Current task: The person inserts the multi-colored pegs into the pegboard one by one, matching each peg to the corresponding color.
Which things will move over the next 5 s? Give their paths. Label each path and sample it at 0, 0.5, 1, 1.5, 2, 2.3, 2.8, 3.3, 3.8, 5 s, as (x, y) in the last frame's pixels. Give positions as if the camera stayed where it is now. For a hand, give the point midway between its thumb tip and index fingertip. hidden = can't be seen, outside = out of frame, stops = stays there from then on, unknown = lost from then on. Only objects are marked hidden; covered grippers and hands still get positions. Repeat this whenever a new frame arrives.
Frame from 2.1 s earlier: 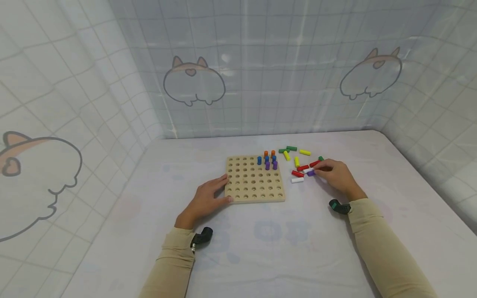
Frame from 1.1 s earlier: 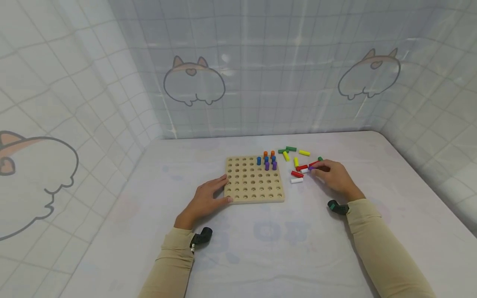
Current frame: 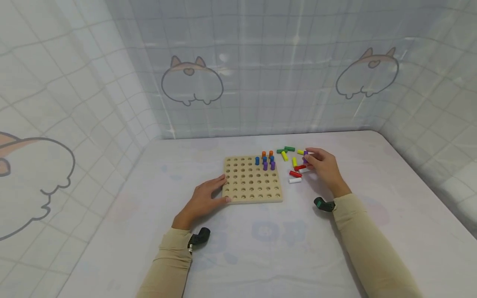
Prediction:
purple peg: (305, 156) (295, 153) (292, 155) (283, 155) (275, 154) (272, 155) (265, 158) (262, 158) (260, 161) (258, 163)
right hand: (300, 153) (290, 150) (286, 151) (278, 150) (269, 150) (266, 151) (260, 154) (256, 156) (254, 159) (250, 163)

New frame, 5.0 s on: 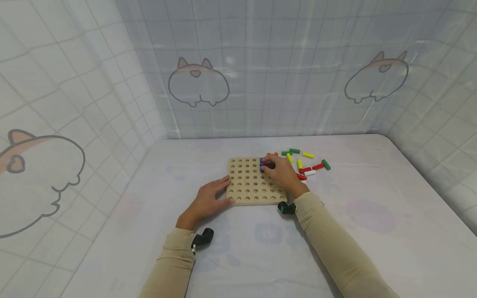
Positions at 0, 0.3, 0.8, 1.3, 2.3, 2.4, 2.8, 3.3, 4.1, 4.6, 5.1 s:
white peg: (300, 183) (300, 183) (300, 183) (300, 183) (300, 183) (300, 183) (300, 183) (299, 183) (302, 169) (304, 162) (303, 159)
right hand: (255, 165) (255, 166) (259, 162) (275, 162) (297, 176) (297, 177) (295, 182) (294, 186) (296, 168) (298, 161) (297, 157)

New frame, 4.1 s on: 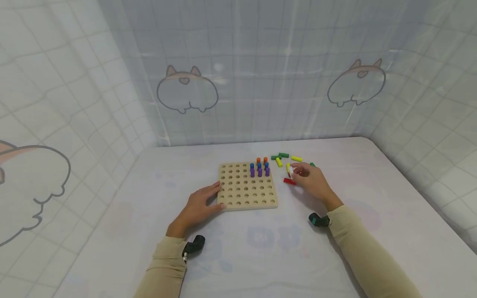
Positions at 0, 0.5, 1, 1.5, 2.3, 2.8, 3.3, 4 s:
white peg: (291, 172) (293, 165) (292, 162) (286, 162) (275, 166) (271, 171) (269, 176) (269, 176)
right hand: (285, 171) (287, 164) (286, 160) (281, 159) (269, 163) (266, 169) (264, 174) (263, 174)

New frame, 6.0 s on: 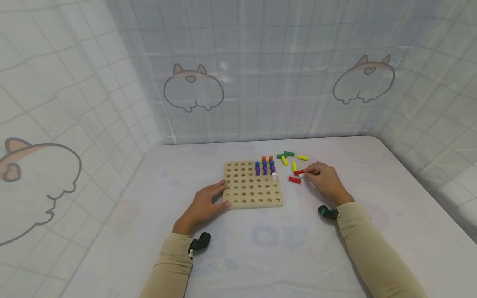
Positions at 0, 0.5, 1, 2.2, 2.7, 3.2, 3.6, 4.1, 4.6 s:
white peg: (303, 175) (304, 176) (304, 173) (291, 163) (289, 165) (285, 164) (281, 165) (276, 165) (270, 169)
right hand: (299, 175) (298, 177) (298, 175) (288, 157) (284, 160) (279, 159) (274, 160) (269, 161) (263, 166)

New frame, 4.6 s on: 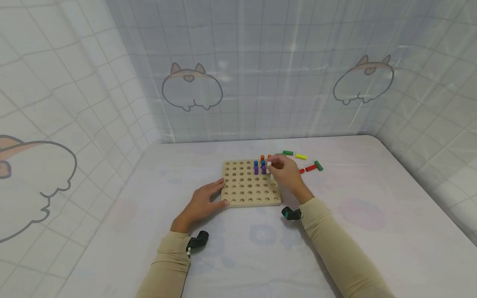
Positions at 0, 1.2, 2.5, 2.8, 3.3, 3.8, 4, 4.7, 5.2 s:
right hand: (261, 164) (257, 172) (284, 164) (290, 169) (285, 177) (286, 174) (285, 173) (282, 172) (281, 171)

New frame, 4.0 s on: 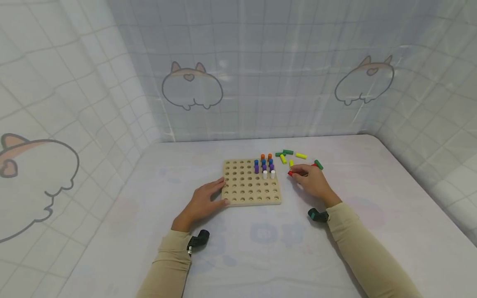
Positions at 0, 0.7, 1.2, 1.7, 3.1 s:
red peg: (291, 174) (289, 175) (287, 174) (283, 176) (274, 180)
right hand: (286, 173) (283, 171) (282, 171) (278, 172) (268, 179)

